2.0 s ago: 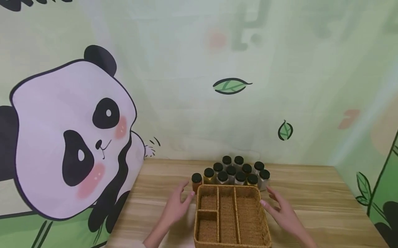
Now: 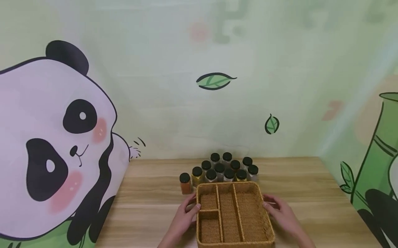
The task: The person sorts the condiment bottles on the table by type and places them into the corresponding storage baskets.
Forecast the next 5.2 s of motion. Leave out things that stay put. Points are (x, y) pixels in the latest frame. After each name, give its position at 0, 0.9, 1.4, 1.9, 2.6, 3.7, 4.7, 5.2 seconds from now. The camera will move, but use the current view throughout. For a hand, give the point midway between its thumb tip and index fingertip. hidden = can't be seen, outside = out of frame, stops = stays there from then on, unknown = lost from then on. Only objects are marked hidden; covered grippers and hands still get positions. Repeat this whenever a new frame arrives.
black-capped jar of pale seasoning: (252, 174) (252, 174) (253, 175) (255, 172) (264, 166) (248, 188) (244, 191) (245, 192)
right hand: (256, 192) (246, 165) (244, 168) (247, 167) (257, 158) (241, 181) (238, 182) (241, 168)

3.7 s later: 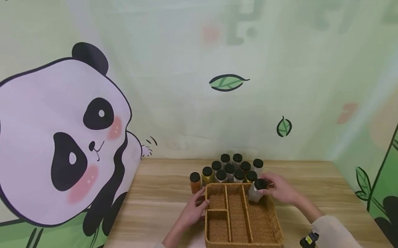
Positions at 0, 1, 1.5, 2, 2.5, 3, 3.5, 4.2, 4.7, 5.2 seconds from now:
black-capped jar of white seasoning: (257, 168) (257, 168) (257, 168) (257, 168) (258, 169) (262, 174) (263, 175) (272, 170) (272, 177) (265, 199)
right hand: (251, 182) (247, 184) (251, 170) (252, 157) (249, 161) (254, 166) (253, 168) (265, 161) (266, 167) (258, 188)

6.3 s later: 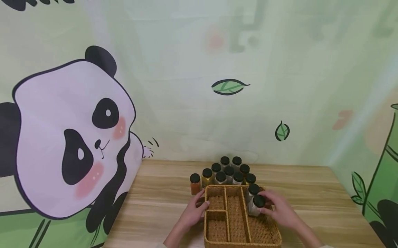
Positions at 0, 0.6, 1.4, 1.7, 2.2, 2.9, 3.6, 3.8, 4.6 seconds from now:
right hand: (250, 197) (249, 198) (249, 198) (249, 198) (249, 198) (249, 197) (253, 172) (250, 169) (242, 174)

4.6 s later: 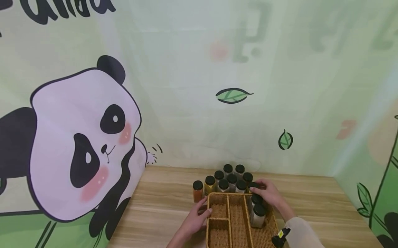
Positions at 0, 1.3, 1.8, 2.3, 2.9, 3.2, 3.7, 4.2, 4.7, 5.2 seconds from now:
black-capped jar of yellow seasoning: (253, 188) (253, 188) (253, 188) (255, 188) (265, 186) (268, 180) (242, 181) (223, 196) (219, 201) (217, 203)
right hand: (245, 181) (246, 181) (246, 181) (246, 182) (258, 175) (262, 169) (239, 170) (218, 182) (214, 189) (212, 191)

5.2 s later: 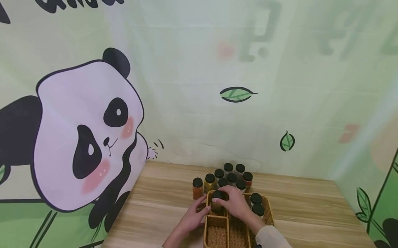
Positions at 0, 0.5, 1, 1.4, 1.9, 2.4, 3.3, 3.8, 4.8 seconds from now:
black-capped jar of red-brown seasoning: (248, 182) (248, 182) (248, 182) (248, 182) (248, 182) (248, 182) (248, 182) (249, 183) (259, 174)
right hand: (212, 189) (213, 190) (213, 190) (213, 190) (214, 190) (237, 170) (241, 173) (242, 175) (253, 166)

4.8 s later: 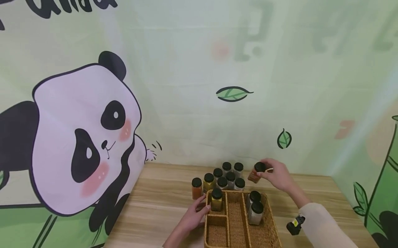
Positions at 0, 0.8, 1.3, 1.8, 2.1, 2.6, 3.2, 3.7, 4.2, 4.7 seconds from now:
black-capped jar of red-brown seasoning: (257, 172) (223, 207) (217, 225) stops
right hand: (251, 164) (218, 194) (212, 211) (212, 213) (211, 214) (211, 213) (211, 213) (212, 210) (230, 179) (235, 173)

